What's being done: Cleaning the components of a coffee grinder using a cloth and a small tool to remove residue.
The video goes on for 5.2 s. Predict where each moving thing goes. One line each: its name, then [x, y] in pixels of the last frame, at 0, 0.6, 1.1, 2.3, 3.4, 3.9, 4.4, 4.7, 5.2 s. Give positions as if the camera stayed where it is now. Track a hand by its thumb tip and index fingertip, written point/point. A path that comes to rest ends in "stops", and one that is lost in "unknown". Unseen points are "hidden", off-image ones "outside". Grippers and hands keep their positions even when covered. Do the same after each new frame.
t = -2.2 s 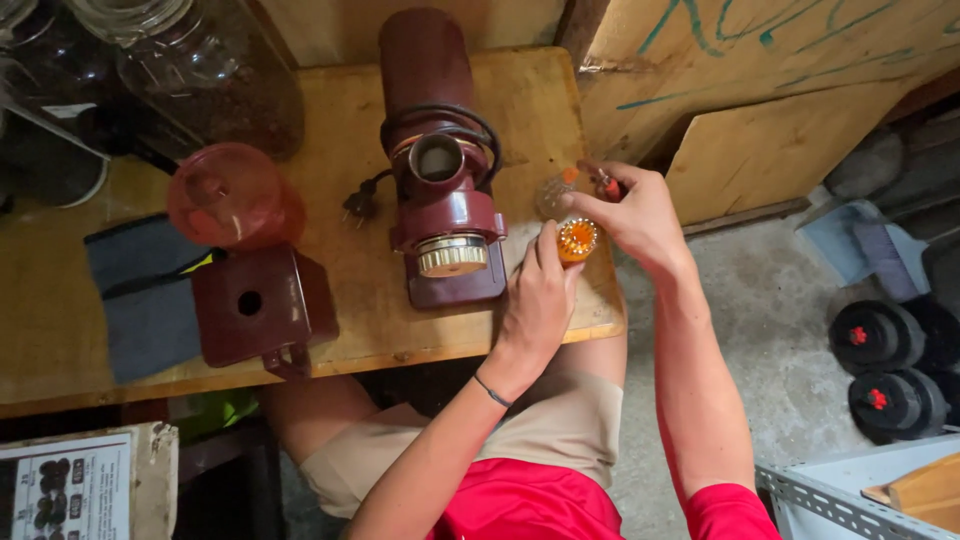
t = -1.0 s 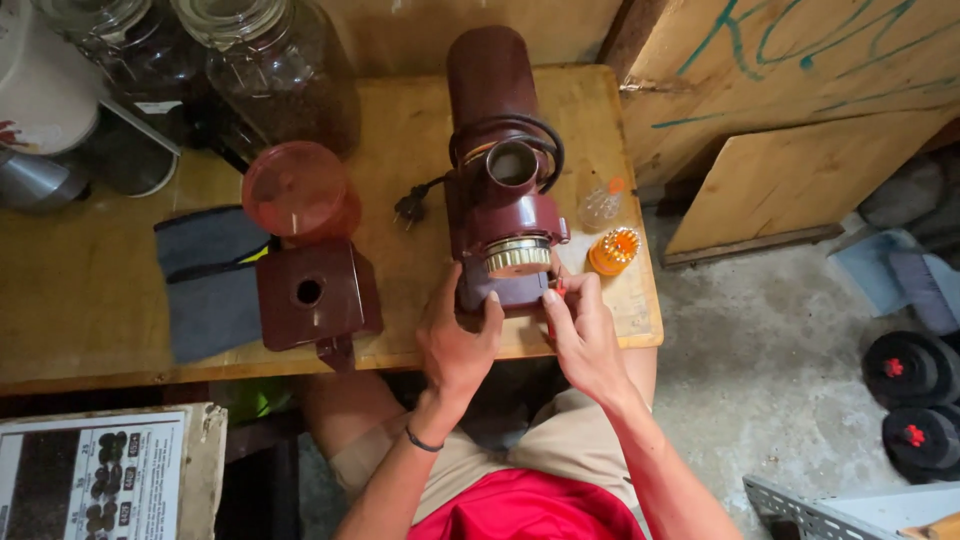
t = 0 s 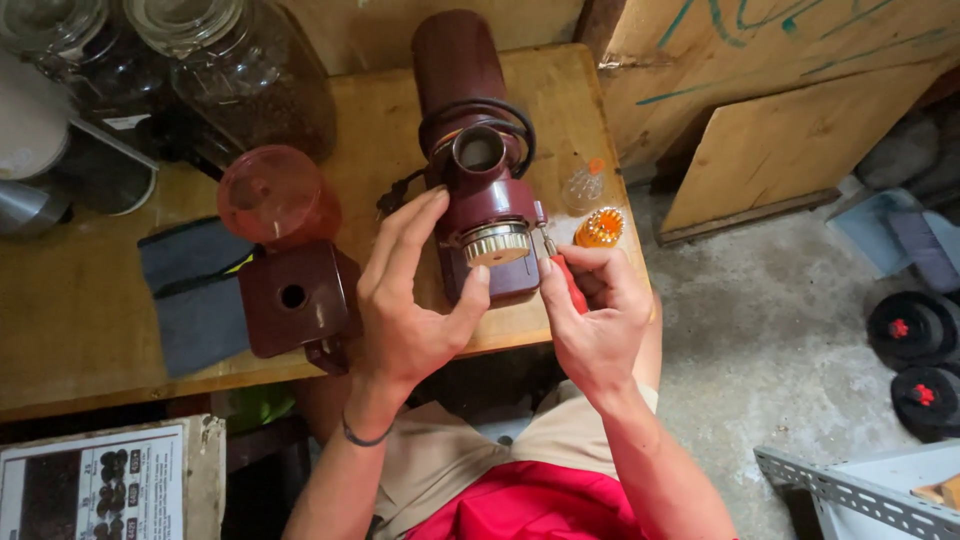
maroon coffee grinder: [474, 158] [478, 160] [479, 157] [487, 143] stops
red-handled screwdriver: [566, 279] [568, 274] [577, 276] [574, 265] [562, 266] [561, 262] [562, 259] [560, 261] [569, 282]
left hand: [481, 263]/[445, 194] [495, 261]/[448, 191] [498, 258]/[455, 190] [532, 248]/[562, 205] [545, 240]/[565, 210] [544, 240]/[564, 209] [542, 237]/[562, 208] [542, 239]/[562, 205] [530, 239]/[558, 193]
right hand: [550, 263]/[561, 249] [553, 254]/[566, 251] [573, 246]/[566, 257] [582, 253]/[562, 268] [566, 261]/[544, 279] [561, 260]/[561, 272] [559, 263]/[569, 270] [553, 262]/[566, 265] [581, 295]/[562, 280]

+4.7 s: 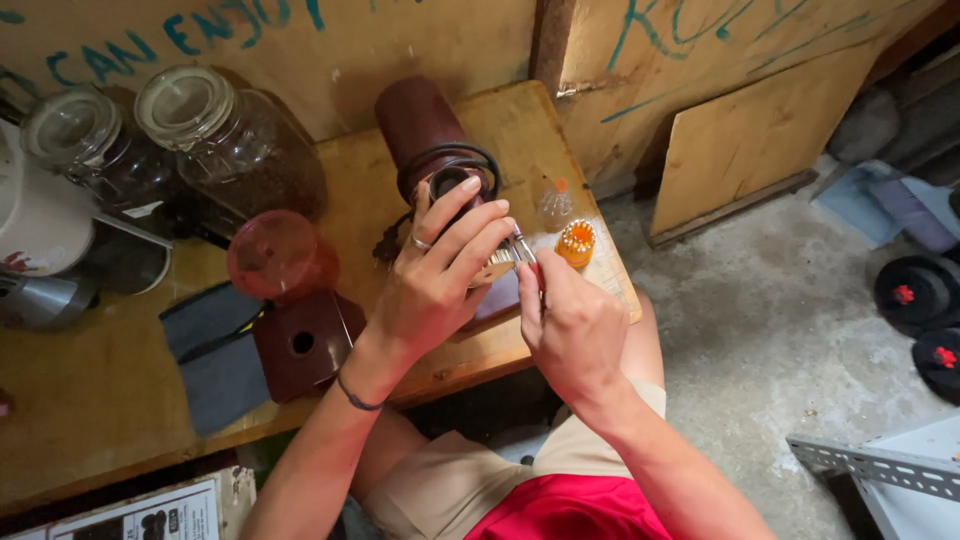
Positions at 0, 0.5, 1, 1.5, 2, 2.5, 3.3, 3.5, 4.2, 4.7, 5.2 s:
maroon coffee grinder: [444, 174] [447, 176] [451, 185] [445, 183] [440, 180] [438, 179] [443, 181] [449, 181] [442, 184] [453, 201] [458, 196]
red-handled screwdriver: [530, 266] [542, 284] [527, 323] [521, 319] [503, 307] [501, 311] [500, 303] [499, 300] [514, 317] stops
left hand: [507, 248]/[516, 216] [497, 249]/[510, 206] [498, 260]/[492, 246] [495, 261]/[489, 249] [490, 258]/[487, 247] [486, 257]/[486, 245] [487, 262]/[495, 241] [492, 266]/[495, 241] [494, 279]/[492, 230] [428, 212]/[425, 154] [410, 110]/[396, 78]
right hand: [523, 267]/[535, 269] [555, 293]/[537, 283] [513, 316]/[511, 289] [511, 310]/[506, 292] [510, 303]/[483, 307] [511, 296]/[478, 305] [511, 296]/[481, 309] [505, 297]/[479, 310] [519, 291]/[491, 306] stops

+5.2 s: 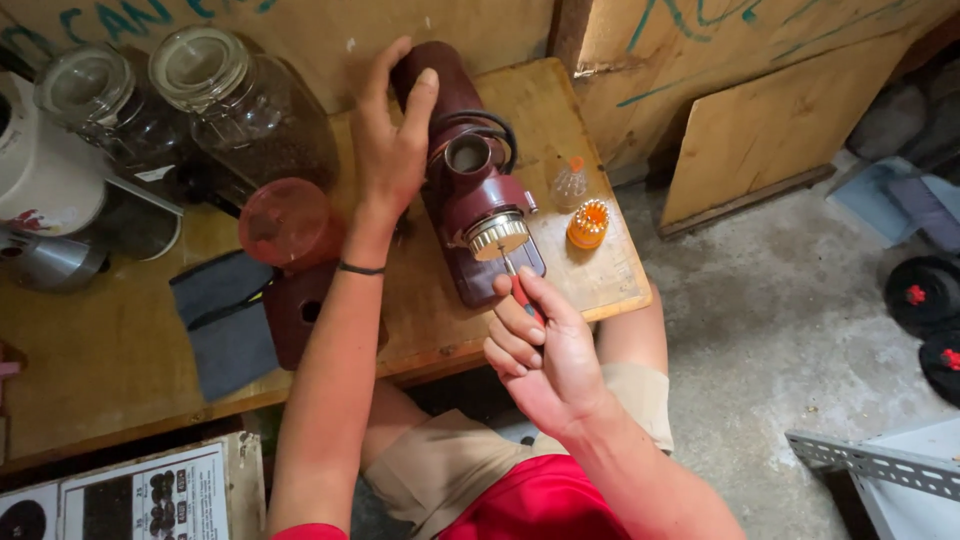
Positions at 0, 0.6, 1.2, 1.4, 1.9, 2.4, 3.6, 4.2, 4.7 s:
maroon coffee grinder: [470, 171] [469, 170] [489, 161] [490, 156] [480, 160] [480, 162] [479, 177] [494, 178] [504, 185]
red-handled screwdriver: [522, 294] [517, 283] [577, 239] [579, 235] [553, 250] [643, 215] [604, 286] [578, 272] [582, 267]
orange screwdriver bit holder: [588, 225] [588, 225] [588, 225] [588, 225] [588, 225] [618, 205] [566, 168] stops
left hand: [425, 78]/[412, 44] [421, 64]/[429, 51] [411, 98]/[409, 58] [412, 91]/[411, 58] [426, 70]/[424, 53] [443, 53]/[452, 53] [439, 57]/[415, 95] [487, 77]/[500, 101] [525, 133]/[516, 136]
right hand: [521, 271]/[501, 289] [520, 268]/[502, 289] [579, 224]/[566, 258] [585, 223]/[571, 255] [557, 250]/[541, 277] [601, 226]/[617, 191] [581, 285]/[596, 268] [556, 264]/[571, 255] [560, 256]/[548, 278]

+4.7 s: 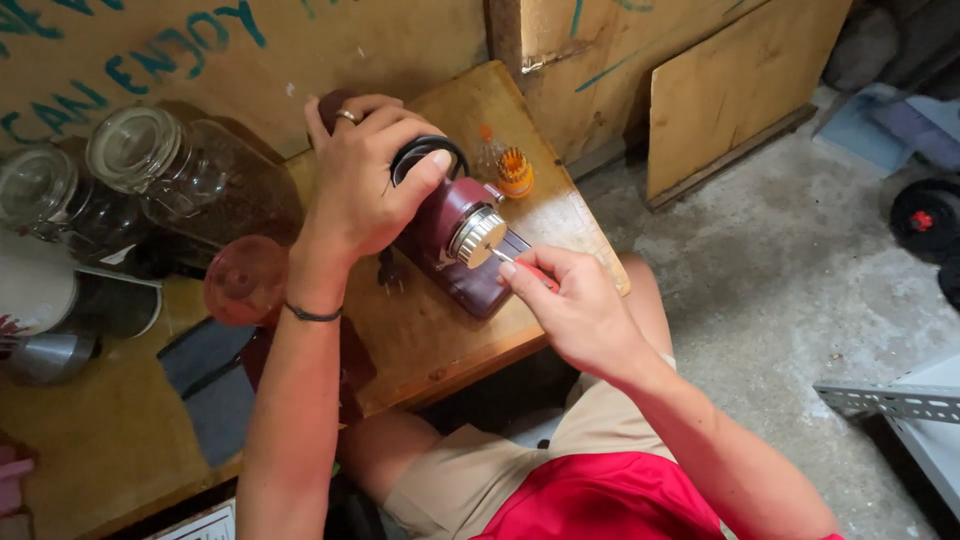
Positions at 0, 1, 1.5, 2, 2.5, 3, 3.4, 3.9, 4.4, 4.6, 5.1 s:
red-handled screwdriver: [531, 273] [507, 257] [522, 271] [506, 265] [507, 263] [502, 254] [516, 266] [498, 251] [529, 272] stops
left hand: [442, 154]/[439, 156] [459, 172]/[465, 136] [458, 175]/[461, 139] [455, 174]/[459, 139] [454, 175]/[459, 137] [457, 170]/[463, 134] [456, 172]/[460, 136] [451, 176]/[457, 139] [453, 166]/[461, 140] stops
right hand: [506, 266]/[501, 289] [505, 255]/[493, 278] [501, 261]/[493, 282] [501, 264]/[511, 283] [512, 265]/[489, 275] [497, 252]/[478, 267] [501, 256]/[483, 268] [495, 256]/[503, 260] [516, 274]/[524, 255] stops

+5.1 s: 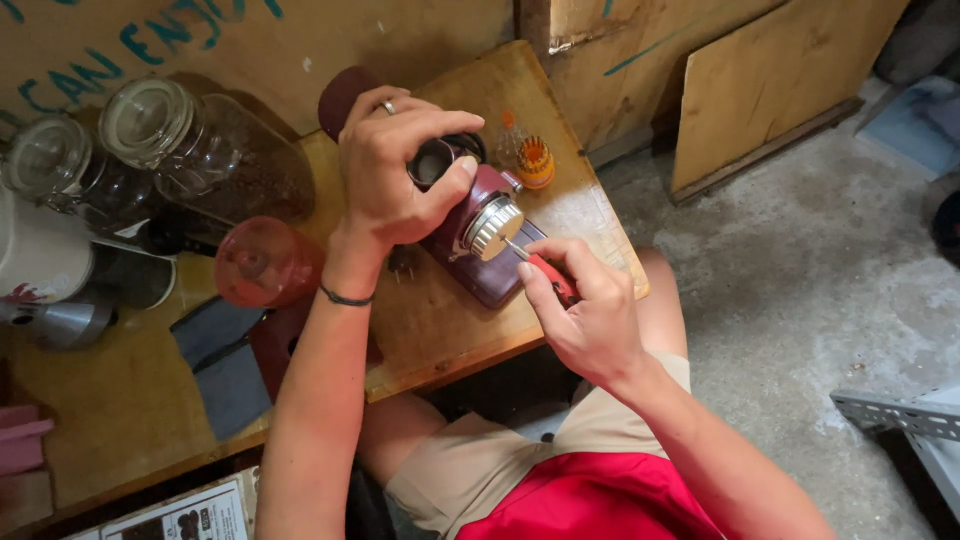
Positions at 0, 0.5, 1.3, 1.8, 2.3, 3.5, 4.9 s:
maroon coffee grinder: [447, 189] [435, 204] [414, 184] stops
red-handled screwdriver: [546, 273] [558, 261] [579, 263] [578, 262] hidden [566, 170] [611, 263]
orange screwdriver bit holder: [535, 164] [535, 164] [535, 164] [535, 164] [535, 164] [535, 165] [568, 238]
left hand: [468, 159]/[478, 129] [446, 197]/[474, 130] [572, 295]/[549, 256] [564, 256]/[563, 244] [558, 254]/[562, 252] [540, 249]/[540, 244] [567, 239]/[570, 234]
right hand: [528, 267]/[532, 257] [559, 268]/[550, 250] [585, 270]/[569, 262] [584, 266]/[568, 259] [577, 268]/[568, 268] [520, 184]/[546, 134] [578, 269]/[581, 216]

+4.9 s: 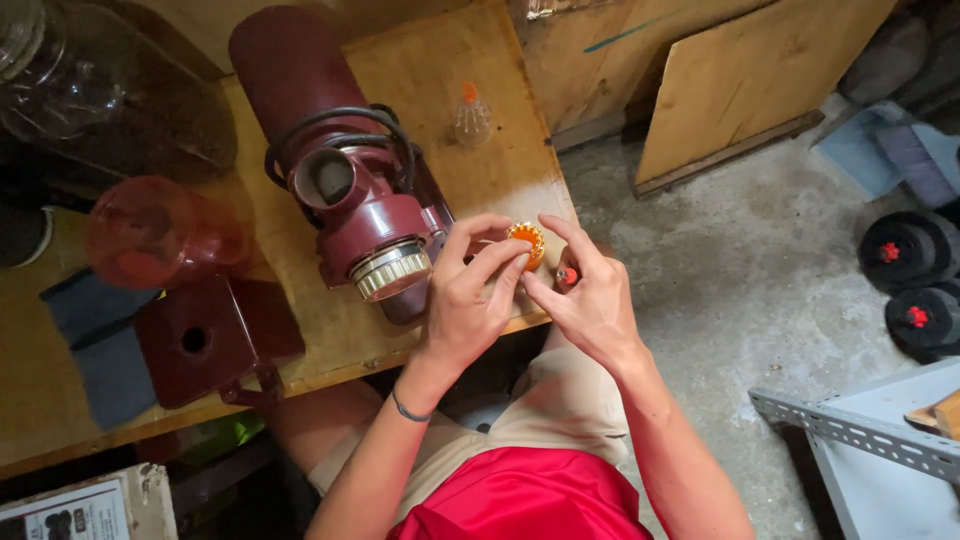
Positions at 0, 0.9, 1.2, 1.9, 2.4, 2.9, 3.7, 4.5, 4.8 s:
red-handled screwdriver: [567, 276] [563, 275] [562, 275] [564, 272] [566, 271] [569, 285] stops
left hand: [521, 251]/[526, 245] [516, 244]/[522, 245] [518, 249]/[524, 250] [526, 251]/[524, 255] [521, 268]/[515, 212] [533, 261]/[517, 198] [518, 260]/[509, 196] [518, 265]/[514, 207] [522, 267]/[516, 210]
right hand: [531, 277]/[541, 220] [527, 275]/[531, 224] [527, 275]/[531, 227] [527, 275]/[531, 228] [530, 275]/[530, 228] [536, 265]/[553, 239] [536, 264]/[545, 253] stops

